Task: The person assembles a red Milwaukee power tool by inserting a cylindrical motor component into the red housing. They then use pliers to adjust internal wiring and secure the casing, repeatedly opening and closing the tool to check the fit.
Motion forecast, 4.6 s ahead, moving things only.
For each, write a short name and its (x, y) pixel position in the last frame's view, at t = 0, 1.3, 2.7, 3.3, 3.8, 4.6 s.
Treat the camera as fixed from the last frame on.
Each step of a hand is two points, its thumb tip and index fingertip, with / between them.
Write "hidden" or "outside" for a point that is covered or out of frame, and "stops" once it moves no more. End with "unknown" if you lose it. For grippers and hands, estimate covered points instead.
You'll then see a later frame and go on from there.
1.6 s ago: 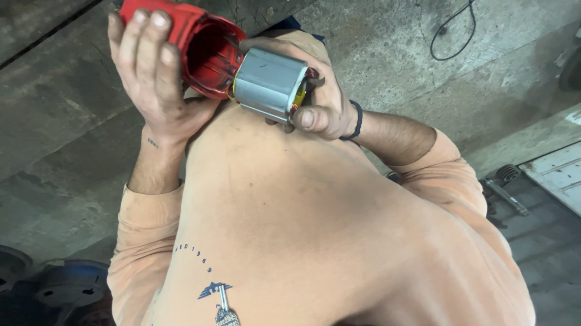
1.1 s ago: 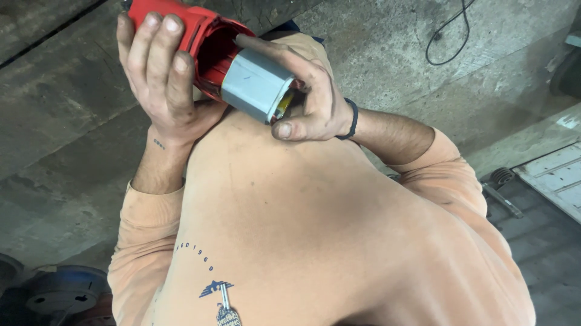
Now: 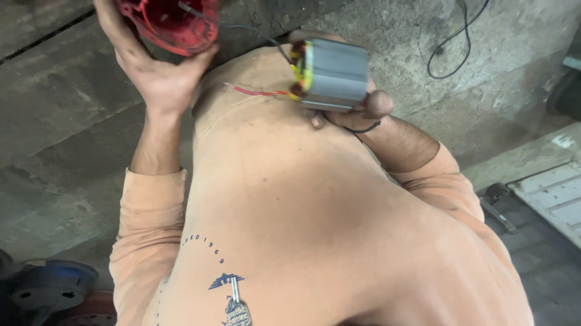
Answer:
red Milwaukee tool housing: (172, 22) (224, 44) (227, 38) (229, 42) (231, 43) (235, 42)
gray cylindrical motor stator: (330, 75) (353, 107) (313, 106) (289, 83) (279, 78) (268, 67)
left hand: (210, 54)/outside (240, 68)/(209, 4) (241, 65)/outside (242, 66)/(206, 2) (239, 68)/(208, 5) (240, 68)/(215, 9)
right hand: (379, 101)/(301, 39) (380, 143)/(330, 70) (328, 154)/(290, 70) (293, 123)/(273, 48) (275, 119)/(267, 42) (261, 101)/(276, 29)

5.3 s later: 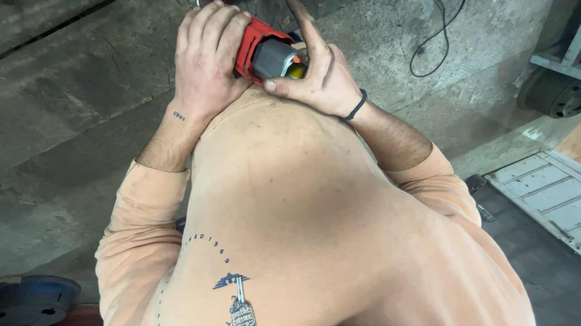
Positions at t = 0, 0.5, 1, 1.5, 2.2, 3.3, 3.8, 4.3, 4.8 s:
red Milwaukee tool housing: (251, 45) (252, 43) (246, 35) (245, 32) (240, 33) (237, 36) (238, 35) (237, 38) (240, 40)
gray cylindrical motor stator: (277, 60) (279, 56) (274, 52) (274, 51) (272, 56) (263, 57) (266, 54) (263, 57) (264, 61)
left hand: (248, 65)/(241, 18) (245, 63)/(240, 19) (248, 59)/(235, 16) (252, 54)/(237, 9) (256, 60)/(234, 9) (260, 66)/(233, 9) (261, 66)/(235, 10) (261, 66)/(237, 11) (262, 66)/(234, 4)
right hand: (269, 91)/outside (265, 79)/outside (263, 86)/(288, 5) (276, 83)/(288, 29) (274, 84)/(286, 37) (272, 87)/(274, 39) (275, 83)/(281, 35) (272, 86)/(279, 38) (272, 83)/(278, 39)

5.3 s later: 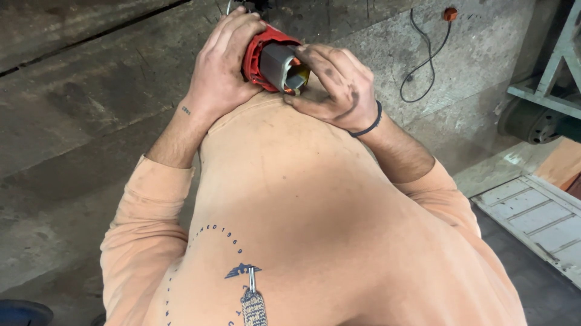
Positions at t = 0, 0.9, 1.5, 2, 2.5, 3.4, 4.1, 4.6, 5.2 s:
red Milwaukee tool housing: (258, 51) (259, 47) (262, 50) (268, 55) (270, 61) (257, 62) stops
gray cylindrical motor stator: (283, 68) (290, 62) (292, 75) (320, 86) (316, 87) (310, 90) (317, 80) (321, 83) hidden
left hand: (268, 76)/(260, 23) (245, 76)/(213, 14) (238, 50)/(253, 41) (267, 95)/(252, 38) (286, 105)/(242, 35) (258, 107)/(239, 34) (257, 102)/(256, 42) (261, 108)/(258, 28) (263, 101)/(246, 31)
right hand: (288, 95)/(304, 52) (295, 87)/(309, 45) (301, 94)/(310, 64) (298, 94)/(324, 63) (281, 95)/(304, 28) (283, 106)/(286, 61) (285, 103)/(298, 54) (282, 105)/(298, 51) (280, 97)/(296, 52)

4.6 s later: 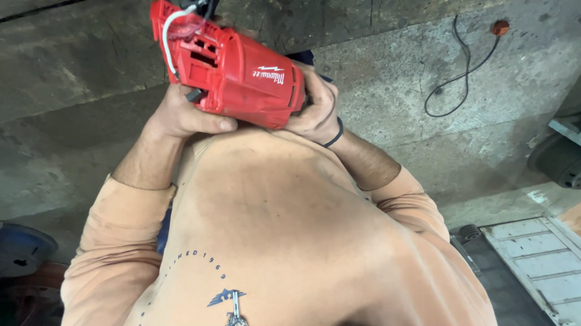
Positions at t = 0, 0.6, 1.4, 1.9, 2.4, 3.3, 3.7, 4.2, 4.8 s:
red Milwaukee tool housing: (238, 72) (237, 68) (295, 60) (250, 66) (220, 75) (236, 65) (256, 74) (259, 68) (332, 49)
gray cylindrical motor stator: (305, 100) hidden hidden hidden (287, 106) (300, 93) hidden hidden hidden
left hand: (229, 130)/(234, 39) (235, 119)/(225, 39) (289, 123)/(235, 39) (245, 105)/(215, 25) (207, 126)/(230, 44) (236, 123)/(237, 58) (256, 127)/(232, 47) (268, 125)/(239, 35) (329, 119)/(273, 27)
right hand: (262, 117)/(283, 63) (262, 107)/(284, 60) (280, 62)/(272, 35) (259, 113)/(267, 54) (266, 122)/(283, 77) (271, 114)/(288, 65) (276, 116)/(280, 63) (270, 115)/(271, 47) (280, 82)/(271, 47)

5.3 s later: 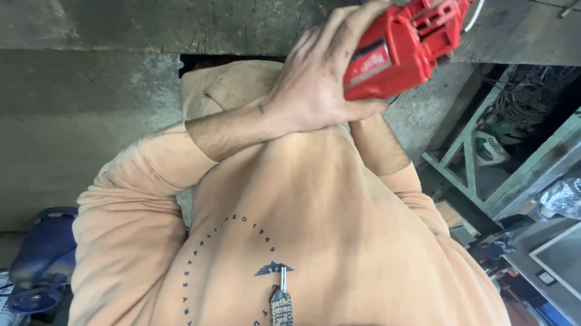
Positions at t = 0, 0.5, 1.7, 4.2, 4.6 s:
red Milwaukee tool housing: (399, 50) (315, 38) (311, 54) (312, 47) (302, 3)
left hand: (376, 110)/(377, 1) (311, 84)/(311, 9) (321, 95)/(306, 25) (318, 91)/(303, 12) (298, 57)/outside
right hand: (306, 76)/(307, 35) (301, 83)/(346, 21) (366, 33)/(366, 14) unknown

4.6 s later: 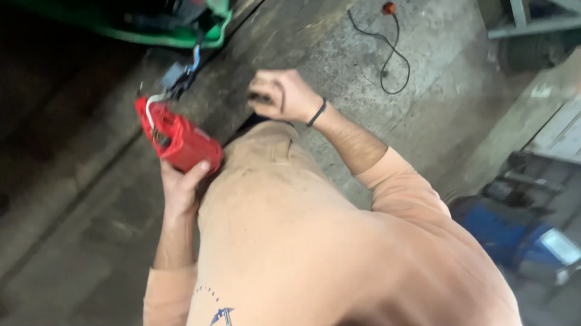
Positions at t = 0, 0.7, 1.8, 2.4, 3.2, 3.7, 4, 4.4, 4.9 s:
red Milwaukee tool housing: (182, 140) (148, 148) hidden hidden hidden (129, 176) (163, 188) (199, 196) (207, 186)
red and blue handled pliers: hidden hidden hidden hidden hidden (221, 72) (228, 114) (238, 140) (248, 126)
left hand: (209, 164)/(185, 135) (165, 175)/(148, 142) unknown
right hand: (252, 106)/(255, 92) (279, 44)/(279, 29) unknown

